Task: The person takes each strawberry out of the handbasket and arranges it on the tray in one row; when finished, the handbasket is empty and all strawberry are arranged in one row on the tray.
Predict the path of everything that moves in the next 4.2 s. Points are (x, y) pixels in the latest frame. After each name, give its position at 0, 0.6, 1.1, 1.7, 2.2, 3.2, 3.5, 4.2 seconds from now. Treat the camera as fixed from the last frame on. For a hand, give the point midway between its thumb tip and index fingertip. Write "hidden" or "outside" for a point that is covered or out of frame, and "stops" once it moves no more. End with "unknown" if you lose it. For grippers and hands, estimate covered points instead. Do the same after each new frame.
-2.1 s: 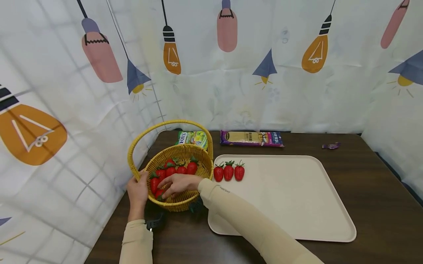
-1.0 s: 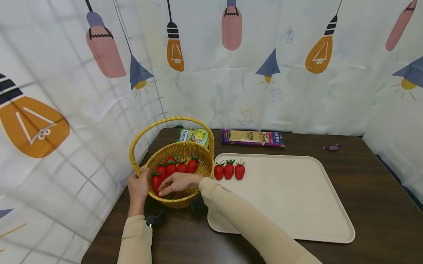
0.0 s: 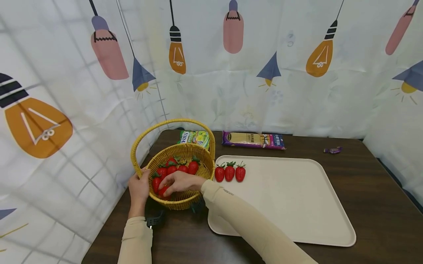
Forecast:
red strawberry: (164, 192) (174, 174) (189, 170) (204, 170) (225, 166) (253, 158) (262, 159) (260, 170)
right hand: (154, 195) (164, 177) (177, 168) (199, 163) (219, 161) (250, 149) (260, 150) (253, 166)

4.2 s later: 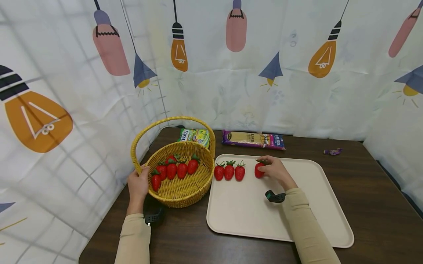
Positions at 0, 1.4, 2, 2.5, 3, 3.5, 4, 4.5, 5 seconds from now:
red strawberry: (260, 170) (250, 173) stops
red strawberry: (193, 166) (193, 166) (193, 166) (193, 166) (193, 166) (192, 167) (191, 172) (186, 185) (183, 192)
right hand: (253, 165) (246, 168) (249, 150) (210, 157) (185, 159) (183, 156) (178, 168) (174, 182) (172, 191)

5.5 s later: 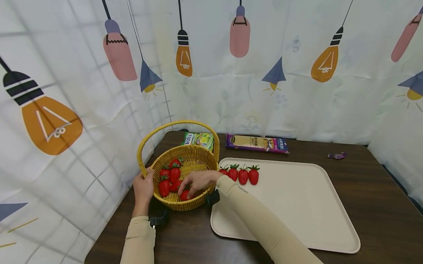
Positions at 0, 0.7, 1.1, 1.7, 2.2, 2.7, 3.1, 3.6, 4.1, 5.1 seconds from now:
red strawberry: (186, 195) (188, 182) (205, 176) (253, 171) (272, 172) (269, 176) (266, 177) (263, 177) (264, 177) hidden
right hand: (176, 199) (178, 181) (197, 174) (246, 168) (266, 169) (264, 174) (261, 174) (259, 174) (260, 174) (234, 166)

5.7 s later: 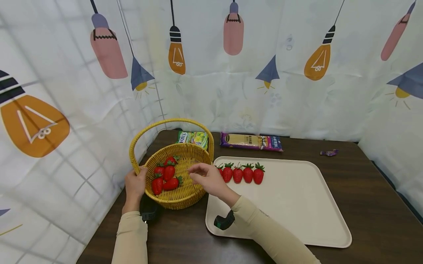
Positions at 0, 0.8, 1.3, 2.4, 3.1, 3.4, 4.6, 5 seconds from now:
red strawberry: (171, 184) (171, 184) (171, 185) (167, 194) (170, 192) (173, 185) (210, 176) (231, 168)
right hand: (182, 174) (169, 171) (165, 177) (159, 199) (160, 194) (162, 189) (204, 173) (222, 166)

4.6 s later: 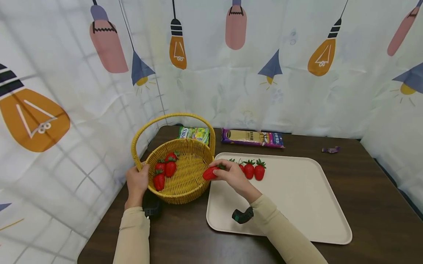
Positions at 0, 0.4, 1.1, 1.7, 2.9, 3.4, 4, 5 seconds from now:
red strawberry: (211, 173) (233, 165) (262, 157) (276, 165) (269, 172) stops
right hand: (205, 170) (223, 163) (259, 152) (271, 161) (265, 170) (276, 161) (246, 159) (176, 168)

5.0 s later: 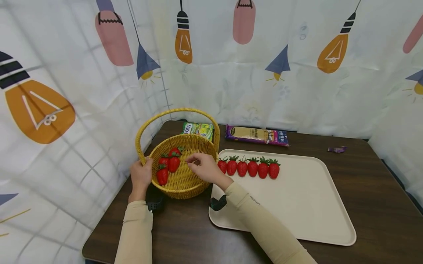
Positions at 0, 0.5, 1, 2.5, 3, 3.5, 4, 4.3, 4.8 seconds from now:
red strawberry: (163, 176) (163, 176) (162, 176) (164, 182) (165, 183) (172, 180) (185, 174) (196, 172) (221, 167)
right hand: (180, 164) (162, 171) (160, 175) (155, 183) (156, 188) (162, 182) (175, 175) (185, 171) (212, 165)

